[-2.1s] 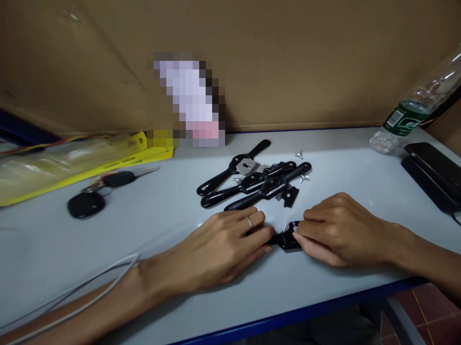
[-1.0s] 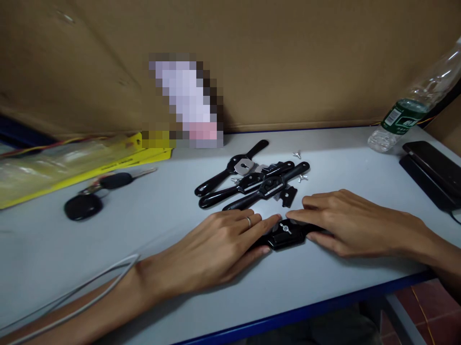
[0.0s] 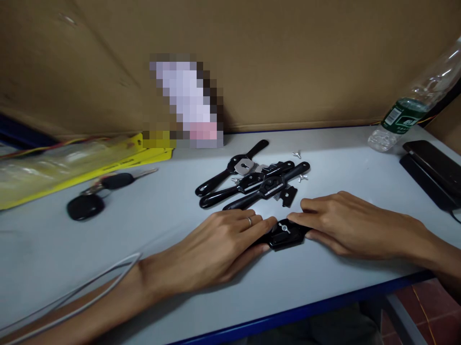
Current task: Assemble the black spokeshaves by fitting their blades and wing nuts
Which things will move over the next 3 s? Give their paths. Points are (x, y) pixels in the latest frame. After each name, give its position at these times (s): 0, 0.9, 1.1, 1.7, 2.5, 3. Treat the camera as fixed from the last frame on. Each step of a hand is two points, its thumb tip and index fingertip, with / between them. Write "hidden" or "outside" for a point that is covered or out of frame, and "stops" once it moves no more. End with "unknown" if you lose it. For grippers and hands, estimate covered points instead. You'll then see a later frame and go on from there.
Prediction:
black spokeshave: (286, 235) (286, 233) (286, 233) (286, 233) (284, 235) (291, 252)
silver wing nut: (285, 228) (285, 228) (285, 228) (285, 228) (284, 228) (291, 244)
left hand: (268, 243)/(275, 230) (267, 242)/(263, 243) (266, 243)/(263, 242) (266, 243)/(264, 241) (266, 242)/(263, 243) (264, 245)/(277, 239)
right hand: (316, 226)/(298, 229) (325, 225)/(310, 232) (325, 224)/(296, 223) (321, 223)/(295, 226) (307, 222)/(279, 225) (292, 251)/(285, 249)

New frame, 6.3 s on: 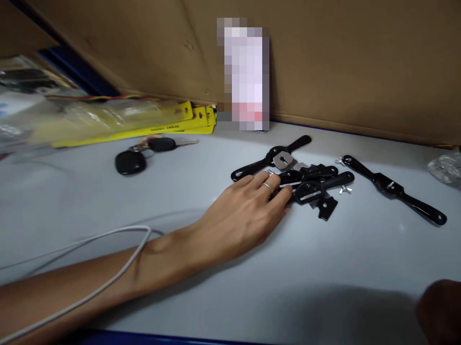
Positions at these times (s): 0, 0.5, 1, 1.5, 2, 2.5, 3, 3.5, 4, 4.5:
black spokeshave: (309, 192) (308, 192) (307, 192) (306, 194) (329, 255) stops
black cap plate: (327, 207) (327, 207) (327, 207) (327, 207) (327, 207) (325, 213) (340, 217) (326, 250) (330, 253) (330, 253)
left hand: (285, 203)/(287, 191) (285, 203)/(287, 191) (282, 198)/(283, 192) (280, 204)/(268, 208) (293, 248)/(286, 255) (299, 253)/(301, 246) (299, 252)/(301, 249) (298, 249)/(298, 249) (301, 252)/(304, 244) (299, 253)/(301, 245)

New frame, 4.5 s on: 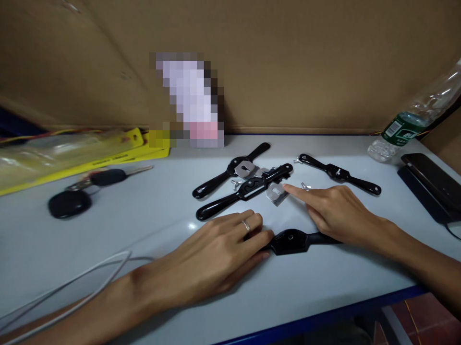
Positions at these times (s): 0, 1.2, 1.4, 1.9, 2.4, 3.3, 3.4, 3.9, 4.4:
slotted steel blade: (277, 193) (311, 216) (311, 210) (292, 217) (290, 229) stops
silver wing nut: (305, 186) (305, 186) (305, 186) (305, 186) (305, 186) (305, 186) (304, 188) (313, 201) hidden
right hand: (312, 203)/(283, 188) (314, 224)/(315, 211) (313, 215)/(310, 203) (300, 212)/(296, 216) (294, 219)/(299, 231) (317, 181)/(305, 174) (313, 187)/(299, 182) (324, 200)/(321, 209) (318, 208)/(313, 217)

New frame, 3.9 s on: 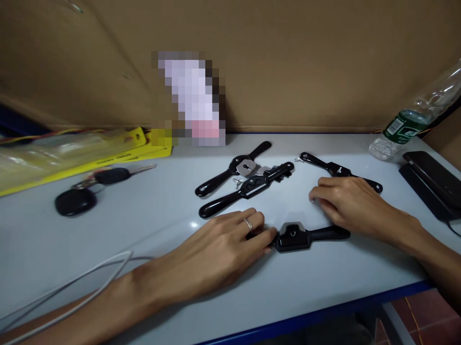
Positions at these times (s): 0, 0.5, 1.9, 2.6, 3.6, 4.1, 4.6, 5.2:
silver wing nut: (314, 199) hidden (296, 234) (294, 231) stops
left hand: (267, 243)/(273, 236) (261, 239)/(272, 237) (263, 239)/(272, 238) (265, 240)/(272, 238) (263, 239)/(273, 238) stops
right hand: (325, 198)/(323, 207) (319, 206)/(314, 215) (294, 229)/(298, 233) (291, 225)/(294, 230) (291, 224)/(285, 224) (296, 223)/(301, 233) (304, 230)/(301, 234) (289, 232)/(302, 236)

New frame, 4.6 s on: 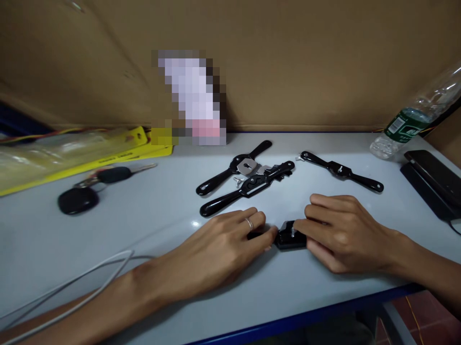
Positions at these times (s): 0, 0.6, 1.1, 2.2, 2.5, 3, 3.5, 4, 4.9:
left hand: (259, 237)/(272, 238) (261, 237)/(273, 238) (260, 236)/(272, 237) (264, 239)/(283, 222) (265, 240)/(281, 222) (261, 240)/(277, 224) stops
right hand: (305, 229)/(302, 233) (290, 231)/(303, 235) (299, 234)/(309, 244) (320, 235)/(298, 227) (319, 235)/(303, 229) (317, 235)/(304, 231) (317, 229)/(300, 227) (318, 232)/(303, 231) (315, 234)/(309, 238)

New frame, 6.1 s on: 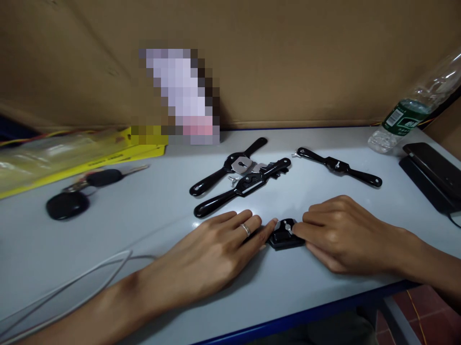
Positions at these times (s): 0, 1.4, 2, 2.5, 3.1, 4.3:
black spokeshave: (286, 235) (285, 237) (286, 236) (327, 175) (343, 166) (343, 166)
black spokeshave: (249, 184) (249, 184) (249, 184) (254, 185) (288, 245) (286, 224)
silver wing nut: (288, 227) (282, 227) hidden hidden hidden (340, 160)
left hand: (254, 238)/(273, 223) (259, 239)/(275, 226) (264, 237)/(275, 220) (236, 199)/(243, 193) (261, 239)/(277, 234) (263, 232)/(264, 225)
right hand: (310, 232)/(305, 240) (287, 228)/(295, 232) (294, 219)/(296, 225) (323, 166)/(325, 167) (308, 157)/(307, 157) (282, 199)/(278, 198)

